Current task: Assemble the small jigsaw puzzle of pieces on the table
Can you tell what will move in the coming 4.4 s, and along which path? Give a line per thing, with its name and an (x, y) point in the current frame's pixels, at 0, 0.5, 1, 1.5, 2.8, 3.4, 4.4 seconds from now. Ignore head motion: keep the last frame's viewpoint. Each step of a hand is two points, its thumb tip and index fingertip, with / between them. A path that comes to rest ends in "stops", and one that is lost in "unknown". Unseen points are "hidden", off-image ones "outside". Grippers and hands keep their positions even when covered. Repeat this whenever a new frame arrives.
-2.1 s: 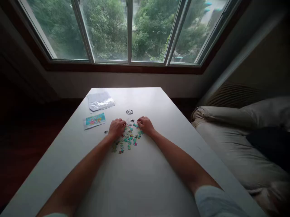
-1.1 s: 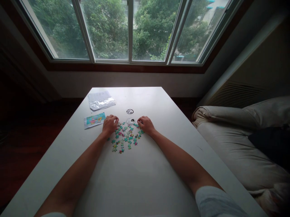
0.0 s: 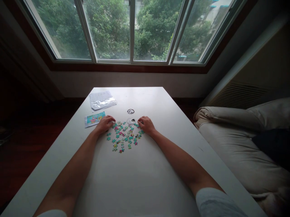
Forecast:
left hand: (113, 123)/(115, 122) (116, 125)/(117, 125) (119, 126)/(119, 125) (117, 124)/(119, 124) (119, 124)/(120, 123) (125, 128)/(127, 122) (127, 131)/(129, 123)
right hand: (139, 122)/(138, 123) (139, 122)/(138, 123) (139, 122)/(138, 123) (139, 122)/(138, 123) (139, 122)/(138, 123) (136, 125)/(135, 123) (134, 129)/(133, 123)

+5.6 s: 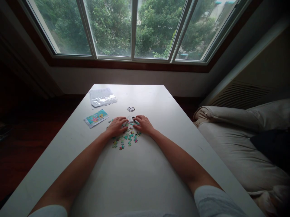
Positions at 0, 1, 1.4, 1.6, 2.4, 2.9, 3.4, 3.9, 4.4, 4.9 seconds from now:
left hand: (128, 127)/(129, 121) (127, 127)/(130, 123) (127, 127)/(130, 123) (127, 127)/(130, 123) (127, 127)/(130, 123) (122, 120)/(123, 119) (117, 116)/(118, 116) (119, 120)/(120, 117) (124, 126)/(125, 118) (122, 121)/(124, 117)
right hand: (134, 126)/(133, 120) (135, 124)/(134, 121) (135, 124)/(135, 122) (138, 121)/(135, 122) (137, 122)/(135, 120) (131, 129)/(130, 120) (127, 135)/(125, 124) (130, 130)/(130, 119) (128, 133)/(128, 122) (127, 133)/(126, 123)

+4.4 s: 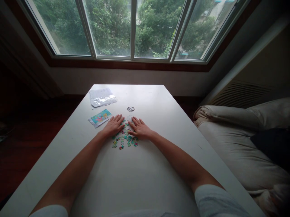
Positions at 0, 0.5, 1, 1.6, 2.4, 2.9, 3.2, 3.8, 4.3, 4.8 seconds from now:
left hand: (124, 125)/(125, 118) (122, 121)/(124, 117) (125, 125)/(127, 119) (126, 125)/(129, 122) (125, 124)/(128, 123) (121, 119)/(123, 118) (123, 121)/(125, 119) (119, 117)/(123, 117) (114, 113)/(121, 115) (117, 114)/(121, 117)
right hand: (128, 133)/(128, 122) (127, 133)/(126, 123) (133, 123)/(132, 118) stops

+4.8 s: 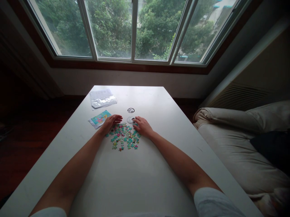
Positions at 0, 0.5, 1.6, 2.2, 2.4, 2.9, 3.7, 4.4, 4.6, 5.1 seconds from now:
left hand: (117, 115)/(121, 118) (119, 117)/(122, 118) (121, 119)/(123, 118) stops

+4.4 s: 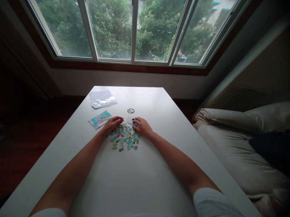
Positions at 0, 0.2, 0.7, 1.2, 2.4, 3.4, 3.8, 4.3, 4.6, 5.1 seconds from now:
right hand: (133, 127)/(132, 122) (134, 126)/(133, 121) (133, 126)/(132, 122) (134, 126)/(132, 121) (135, 125)/(133, 121) (138, 131)/(135, 123) (136, 127)/(134, 122) (139, 135)/(134, 124) (137, 132)/(134, 124) (134, 141)/(130, 125)

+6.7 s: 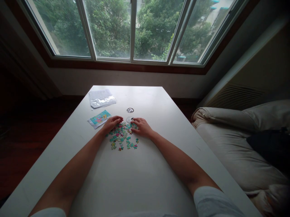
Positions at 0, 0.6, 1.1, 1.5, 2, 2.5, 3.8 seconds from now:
left hand: (121, 120)/(123, 119) (121, 120)/(123, 119) (121, 120)/(123, 119) (121, 120)/(123, 119) (121, 120)/(123, 119) (121, 120)/(123, 119) (115, 115)/(118, 116)
right hand: (132, 130)/(131, 123) (133, 128)/(131, 123) (131, 131)/(130, 123) (133, 128)/(130, 123) (133, 127)/(130, 123) (132, 136)/(129, 125) (125, 147)/(120, 132)

